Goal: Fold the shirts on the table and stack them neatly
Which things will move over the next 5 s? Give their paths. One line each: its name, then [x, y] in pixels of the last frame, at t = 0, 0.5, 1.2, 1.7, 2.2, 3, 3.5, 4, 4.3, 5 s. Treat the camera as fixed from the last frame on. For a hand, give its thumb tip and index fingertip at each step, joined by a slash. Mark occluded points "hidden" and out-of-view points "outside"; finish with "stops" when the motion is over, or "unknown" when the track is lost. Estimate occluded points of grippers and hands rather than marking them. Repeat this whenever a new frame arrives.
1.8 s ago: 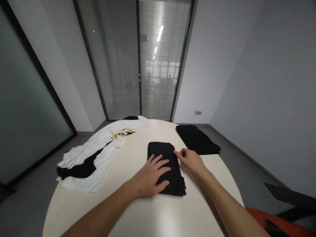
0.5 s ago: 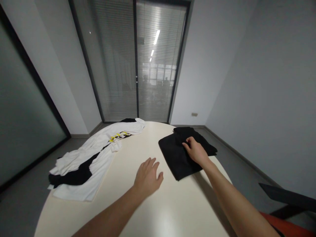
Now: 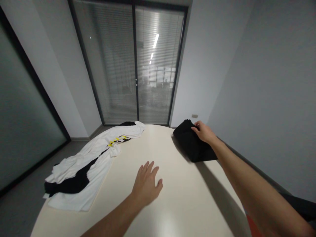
plain white shirt: [90, 150] [90, 150] [90, 150] [94, 150] [99, 152] [138, 166] [148, 181] [156, 199] [156, 198] [154, 207]
left hand: [159, 181]/[159, 168] [159, 180]/[159, 168] [115, 154]/[108, 149] [109, 153]/[105, 152] [116, 151]/[121, 148] [156, 179]/[159, 174] [153, 172]/[155, 168] [159, 180]/[165, 172] [154, 175]/[156, 171] [154, 176]/[154, 162]
right hand: [192, 128]/[194, 125] [188, 138]/[192, 134] [173, 153]/[172, 152] [172, 156]/[172, 156] [172, 156]/[172, 157] [169, 158]/[167, 155] [160, 167]/[157, 160] [165, 161]/[164, 160] [173, 158]/[169, 151] [169, 161]/[166, 158]

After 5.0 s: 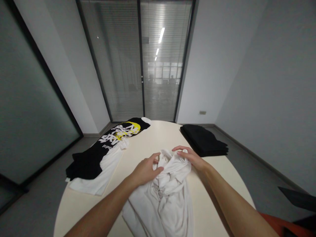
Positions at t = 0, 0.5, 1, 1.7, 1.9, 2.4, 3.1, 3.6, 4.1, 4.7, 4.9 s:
plain white shirt: [162, 193] [160, 191] [159, 188] [159, 190] [159, 189] [159, 183] [154, 171] [153, 170] [156, 157] [160, 160] [160, 160]
left hand: [161, 168]/[161, 155] [148, 151]/[149, 149] [144, 150]/[142, 140] [140, 147]/[139, 151] [143, 152]/[140, 158] [141, 149]/[139, 141] [132, 146]/[133, 144] [139, 152]/[141, 153] [145, 155]/[147, 150] [156, 160]/[158, 157] [157, 161]/[157, 159]
right hand: [176, 154]/[173, 152] [176, 155]/[178, 155] [182, 144]/[182, 144] [178, 153]/[180, 148] [180, 156]/[183, 157] [181, 148]/[182, 138] [187, 146]/[185, 142] [180, 148]/[178, 148] [181, 149]/[176, 143] [183, 160]/[180, 162] [177, 161]/[174, 159]

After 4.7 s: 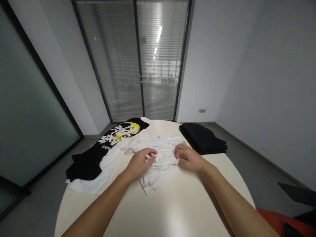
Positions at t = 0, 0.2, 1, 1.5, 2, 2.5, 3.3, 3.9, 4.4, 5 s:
plain white shirt: [158, 158] [158, 158] [160, 164] [157, 155] [157, 152] [156, 152] [155, 152] [156, 146] stops
left hand: [155, 158]/[157, 155] [156, 160]/[156, 157] [156, 166]/[159, 159] [139, 147]/[139, 145] [139, 150]/[138, 144] [136, 146]/[134, 143] [133, 145]/[133, 142] [116, 140]/[117, 138] [124, 141]/[122, 138] [137, 156]/[141, 149]
right hand: [182, 158]/[178, 160] [176, 160]/[173, 158] [172, 166]/[166, 165] [183, 143]/[182, 142] [182, 150]/[176, 147] [178, 148]/[177, 149] [175, 149]/[174, 148] [198, 133]/[197, 133] [193, 135]/[193, 136] [190, 138]/[192, 136]

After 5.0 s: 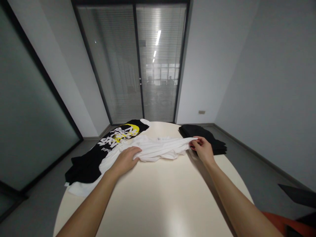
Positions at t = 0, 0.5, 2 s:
left hand: [138, 158]/[142, 151] [129, 158]/[138, 150] [127, 149]/[132, 141]
right hand: [191, 139]/[193, 138] [193, 138]/[194, 138] [200, 135]/[199, 137]

